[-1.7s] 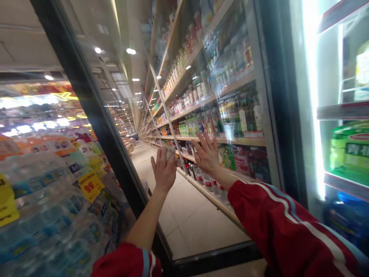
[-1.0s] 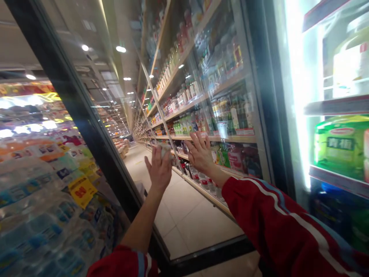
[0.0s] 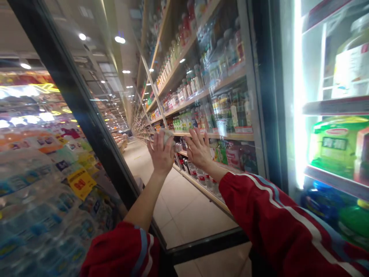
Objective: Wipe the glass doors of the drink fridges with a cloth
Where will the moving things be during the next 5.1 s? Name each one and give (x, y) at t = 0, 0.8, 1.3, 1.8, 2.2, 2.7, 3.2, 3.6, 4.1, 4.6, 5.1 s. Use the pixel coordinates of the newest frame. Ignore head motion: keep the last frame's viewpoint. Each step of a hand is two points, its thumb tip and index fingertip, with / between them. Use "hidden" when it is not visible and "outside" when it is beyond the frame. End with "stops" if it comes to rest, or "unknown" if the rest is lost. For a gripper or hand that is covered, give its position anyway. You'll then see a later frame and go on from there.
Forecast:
small pale grey cloth: (165, 138) (166, 133) (183, 130) (184, 132) (171, 128) (166, 128) (165, 134) (158, 143) (176, 150) (148, 154) (136, 156)
left hand: (172, 147)/(170, 138) (174, 141)/(171, 131) (189, 139)/(190, 130) (188, 142)/(191, 133) (178, 137)/(178, 128) (175, 138)/(173, 129) (173, 143)/(170, 133) (165, 150)/(163, 142) (179, 160)/(181, 152) (157, 161)/(155, 152) (145, 162)/(140, 152)
right hand: (187, 149)/(183, 136) (198, 138)/(196, 123) (198, 138)/(196, 124) (200, 144)/(199, 129) (201, 146)/(200, 132) (202, 147)/(200, 134) (202, 150)/(201, 137) (203, 151)/(201, 137) (203, 152)/(202, 137) (200, 152)/(200, 138) (180, 161)/(175, 149)

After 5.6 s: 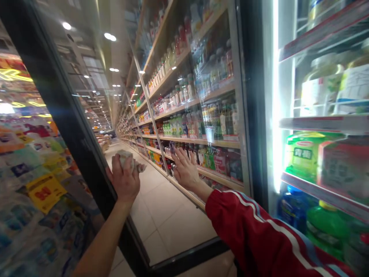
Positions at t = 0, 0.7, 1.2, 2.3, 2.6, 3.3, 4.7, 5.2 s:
small pale grey cloth: (127, 162) (147, 157) (164, 150) (174, 144) (206, 134) (224, 128) (203, 124) (192, 123)
left hand: (136, 167)/(131, 156) (151, 166)/(153, 156) (169, 159)/(165, 146) (163, 157)/(157, 144) (164, 157)/(158, 143) (165, 156)/(158, 143) (161, 145)/(155, 132) (162, 145)/(155, 132)
right hand: (175, 169)/(171, 156) (180, 168)/(176, 156) (180, 166)/(175, 152) (171, 154)/(168, 143) (203, 142)/(201, 132) (216, 137)/(219, 125) (201, 133)/(199, 121) (190, 133)/(187, 122)

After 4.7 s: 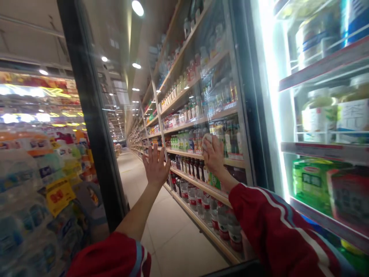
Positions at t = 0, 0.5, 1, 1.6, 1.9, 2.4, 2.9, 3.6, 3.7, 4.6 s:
small pale grey cloth: (208, 142) (197, 141) (199, 134) (177, 136) (152, 148) (136, 148) (131, 142) (155, 161) (159, 157) (144, 196)
left hand: (168, 159)/(164, 147) (169, 160)/(164, 148) (158, 160)/(150, 148) (141, 161)/(135, 149) (135, 166)/(130, 154) (130, 169)/(122, 156) (128, 167)/(119, 154) (146, 173)/(141, 161) (149, 176)/(145, 164) (136, 214)/(132, 199)
right hand: (206, 151)/(204, 140) (195, 150)/(193, 140) (195, 141)/(196, 130) (175, 144)/(172, 134) (154, 158)/(147, 150) (138, 158)/(129, 150) (135, 153)/(125, 145) (159, 170)/(150, 164) (161, 166)/(153, 160) (150, 205)/(139, 201)

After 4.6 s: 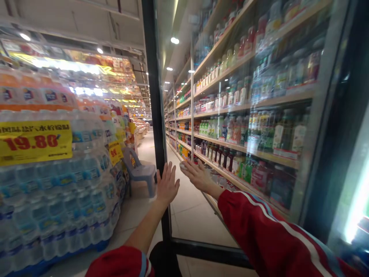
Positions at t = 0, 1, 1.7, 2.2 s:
small pale grey cloth: (184, 166) (179, 168) (202, 157) (215, 164)
left hand: (178, 178)/(176, 166) (177, 186)/(172, 171) (192, 185)/(189, 171) (197, 185)/(195, 171)
right hand: (189, 175)/(181, 169) (185, 177)/(175, 171) (203, 166)/(195, 157) (216, 172)/(210, 163)

